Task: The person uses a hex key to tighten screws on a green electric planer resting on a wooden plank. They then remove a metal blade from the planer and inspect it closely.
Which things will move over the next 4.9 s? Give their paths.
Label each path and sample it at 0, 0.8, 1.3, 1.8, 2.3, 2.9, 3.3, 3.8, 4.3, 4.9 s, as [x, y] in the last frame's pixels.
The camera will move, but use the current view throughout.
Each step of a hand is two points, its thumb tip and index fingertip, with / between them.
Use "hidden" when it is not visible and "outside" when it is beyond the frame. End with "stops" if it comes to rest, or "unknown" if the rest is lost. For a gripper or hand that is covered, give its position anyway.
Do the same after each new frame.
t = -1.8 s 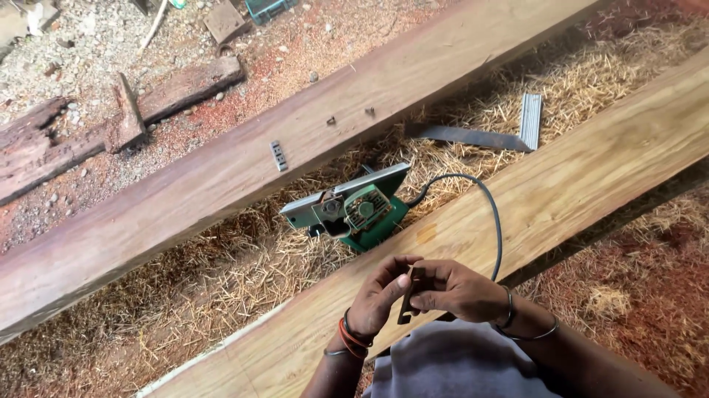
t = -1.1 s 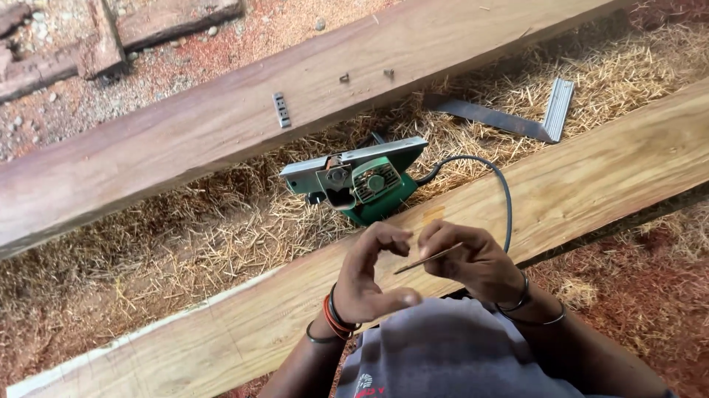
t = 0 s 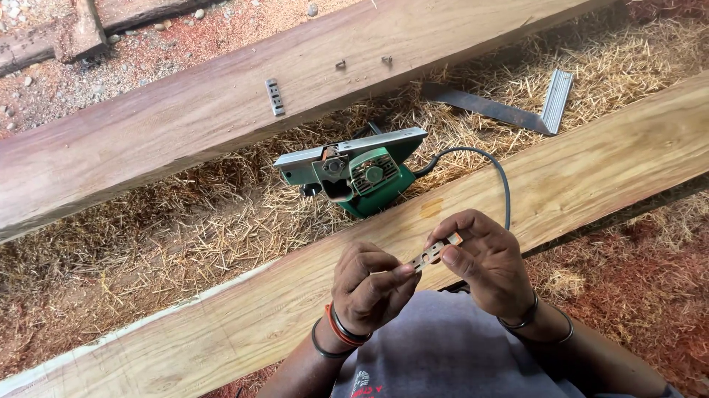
dark slotted metal planer blade: [433, 253] [423, 257] [421, 260] [420, 261] [424, 263] [420, 267] [420, 260] [422, 236] [428, 245] [424, 234]
grey slotted metal planer blade: [275, 96] [275, 96] [275, 96] [275, 96] [275, 96] [275, 96] [275, 96] [275, 96] [284, 111] [316, 135]
left hand: [417, 268]/[410, 269] [400, 272]/[396, 260] [395, 269]/[392, 259] [395, 270]/[389, 260] [399, 273]/[394, 263] [404, 278]/[395, 271] [403, 271]/[395, 266] [324, 157]/[307, 133] [295, 136]/[283, 95] [355, 169]/[371, 123]
right hand: [447, 256]/[441, 236] [448, 268]/[450, 253] [450, 279]/[446, 245] [450, 281]/[445, 254] [447, 293]/[433, 257] [423, 307]/[398, 258] [427, 292]/[401, 246] [431, 237]/[429, 233] [447, 263]/[437, 244] [426, 207]/[422, 186]

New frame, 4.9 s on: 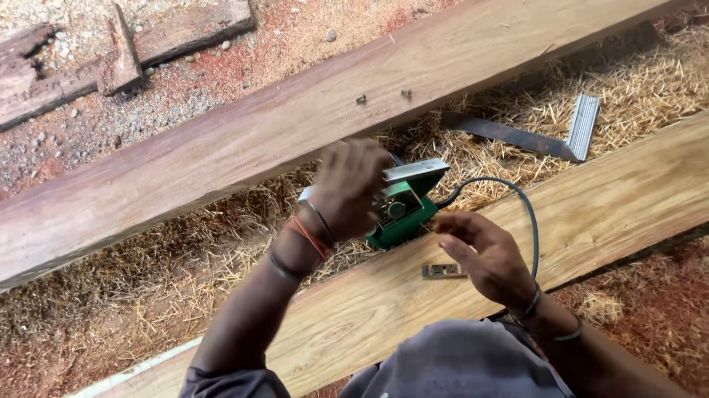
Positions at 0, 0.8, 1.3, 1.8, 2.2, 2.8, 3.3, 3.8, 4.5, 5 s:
grey slotted metal planer blade: [323, 164] [427, 273] [420, 280] [415, 288] [396, 303] [420, 283] [389, 295] [371, 294] [355, 306] [323, 309]
left hand: [368, 197]/[384, 154] [424, 308]/[422, 239] [424, 290]/[423, 243] [427, 283]/[427, 240] [433, 269]/[438, 242] [426, 303]/[424, 257] [416, 315]/[416, 263] [418, 308]/[408, 294] [404, 306]/[393, 297] [402, 303]/[390, 300]
right hand: [440, 242]/[435, 220] [447, 279]/[443, 270] [441, 288]/[436, 279] [436, 297]/[431, 287] [429, 308]/[421, 296] [445, 294]/[445, 284] [444, 305]/[443, 295] [452, 292]/[445, 278] [460, 312]/[463, 294] [431, 328]/[417, 289]

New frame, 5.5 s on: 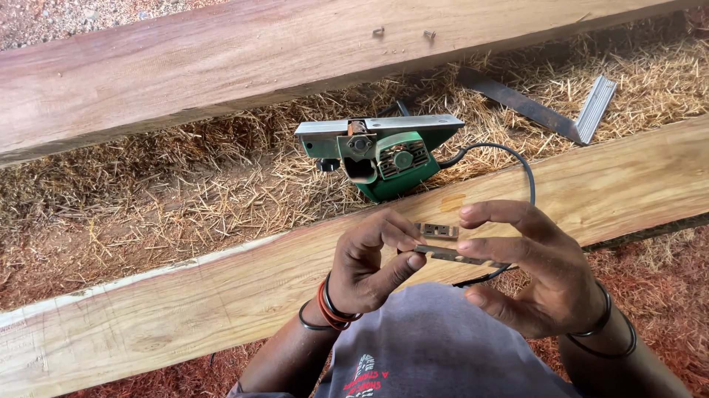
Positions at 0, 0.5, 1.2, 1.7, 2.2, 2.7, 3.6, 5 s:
dark slotted metal planer blade: [438, 231] [436, 231] [442, 228] [437, 246] [434, 254] [430, 266] [432, 262] [424, 213]
grey slotted metal planer blade: [454, 255] [370, 243] stops
left hand: [421, 262]/[411, 257] [351, 245]/[348, 248] [391, 240]/[374, 210] [430, 286]/[430, 211] [430, 275]/[431, 219] [416, 257]/[425, 216] [424, 253]/[428, 220] [357, 297]/[341, 272]
right hand: [468, 293]/[464, 253] [452, 231]/[453, 220] [445, 232]/[438, 221] [437, 256]/[433, 243] [432, 268]/[430, 252] [431, 279]/[430, 264] [433, 274]/[433, 258] [431, 216]/[442, 200]

